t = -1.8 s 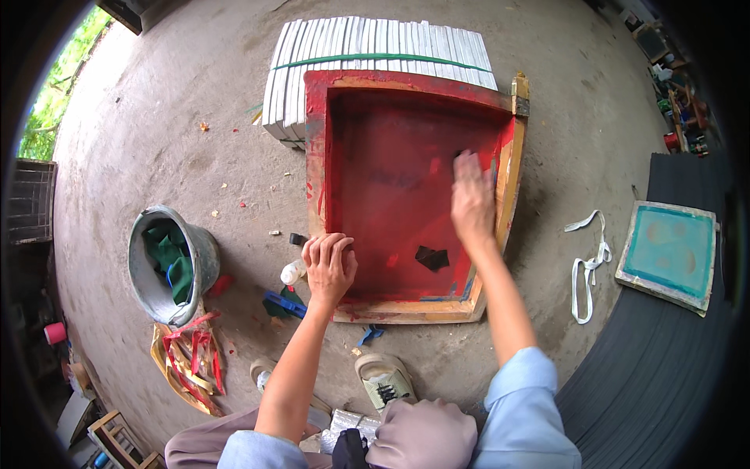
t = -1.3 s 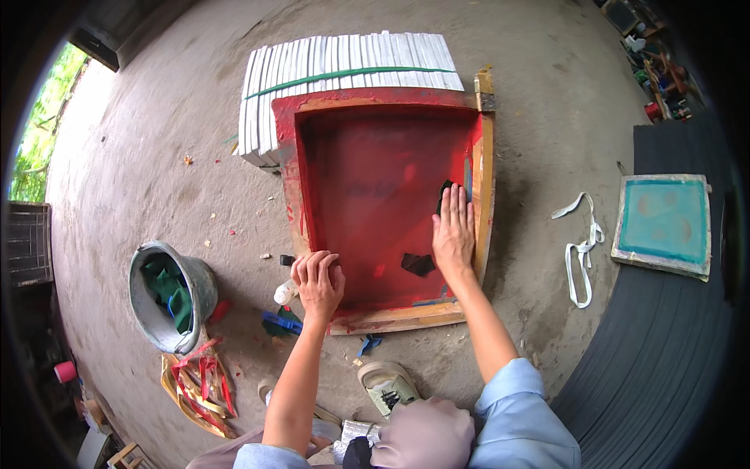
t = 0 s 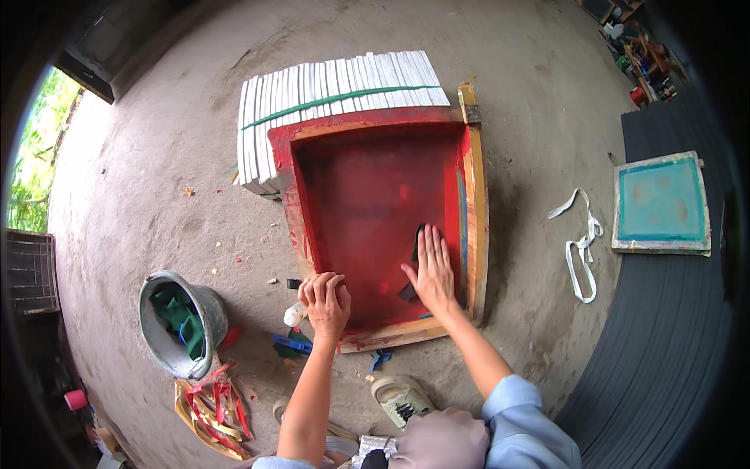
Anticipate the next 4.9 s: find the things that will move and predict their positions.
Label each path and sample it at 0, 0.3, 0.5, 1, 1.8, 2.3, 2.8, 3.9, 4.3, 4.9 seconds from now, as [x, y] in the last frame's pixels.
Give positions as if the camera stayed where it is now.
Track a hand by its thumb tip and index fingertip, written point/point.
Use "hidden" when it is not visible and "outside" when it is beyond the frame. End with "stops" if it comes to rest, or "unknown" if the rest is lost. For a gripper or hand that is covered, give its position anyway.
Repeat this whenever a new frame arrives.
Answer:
dark green cloth: [421, 242] [418, 218] [418, 250] [397, 264] [364, 246] [361, 268] [375, 272] [334, 356] [359, 347] [365, 347]
small black cloth scrap: [408, 293] [408, 293] [408, 293] [408, 293] [408, 293] [408, 293] [408, 293] [408, 293] [419, 284] [393, 287]
left hand: [342, 287]/[340, 276] [339, 288]/[338, 277] [340, 287]/[339, 277] [339, 287]/[340, 278] [328, 284]/[331, 263] [334, 281]/[338, 265] [342, 281]/[343, 267] [326, 353]/[331, 346] [361, 324]/[364, 320] [359, 321]/[363, 319]
right hand: [402, 262]/[424, 227] [398, 241]/[422, 206] [400, 275]/[423, 239] [388, 284]/[400, 253] [372, 267]/[369, 240] [376, 279]/[362, 257] [390, 277]/[380, 265] [446, 310]/[441, 303] [416, 298]/[420, 286] [403, 285]/[404, 282]

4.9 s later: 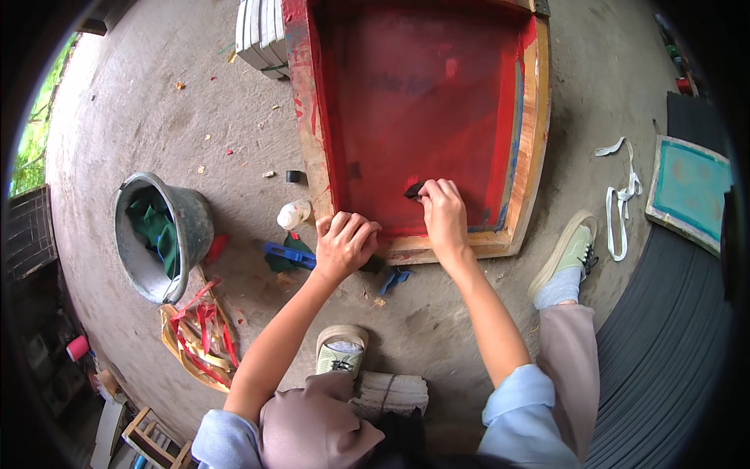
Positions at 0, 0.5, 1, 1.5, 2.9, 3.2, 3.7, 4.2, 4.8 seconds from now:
small black cloth scrap: [416, 191] [451, 167] [480, 123] [416, 159] hidden [436, 165] [468, 154] [499, 145] [470, 177]
right hand: [427, 190]/[430, 186] [449, 181]/[461, 155] [431, 153]/[474, 124] [409, 193]/[421, 147] [446, 158]/[448, 130] [432, 182]/[447, 152] [461, 167]/[477, 138] [460, 168]/[490, 143] [433, 188]/[424, 158]

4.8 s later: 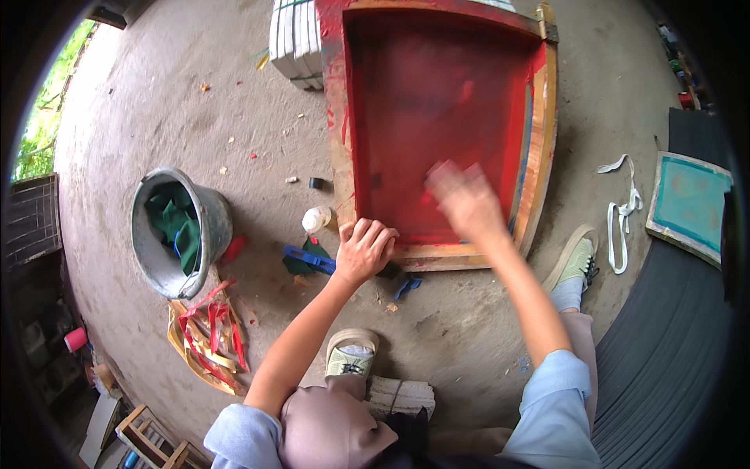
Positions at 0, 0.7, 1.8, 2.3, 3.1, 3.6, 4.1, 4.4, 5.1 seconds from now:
dark green cloth: [388, 270] [390, 262] [411, 205] [430, 202] [427, 177] [421, 172] [407, 103] [459, 166] [512, 142]
small black cloth scrap: [486, 191] [450, 226] stops
left hand: [393, 237]/[395, 233] [384, 256]/[384, 247] [397, 235]/[396, 223] [395, 235]/[396, 226] [390, 236]/[391, 228] [385, 231]/[391, 221] [373, 225]/[384, 211] [377, 225]/[386, 210] [370, 228]/[379, 213]
right hand: [452, 201]/[445, 172] [433, 263]/[439, 243] [423, 229]/[412, 200] [441, 223]/[432, 196] [421, 211]/[425, 179] [417, 204]/[420, 175] [395, 140]/[399, 108] [458, 186]/[463, 158] [490, 170]/[496, 143]

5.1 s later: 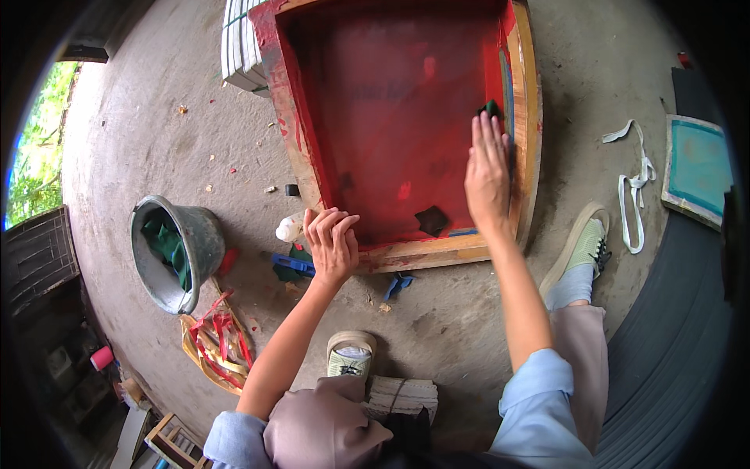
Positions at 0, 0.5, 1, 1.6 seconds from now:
right hand: [470, 151]/[472, 121] [432, 184]/[434, 186] [399, 188]/[401, 189] [401, 161]/[405, 162]

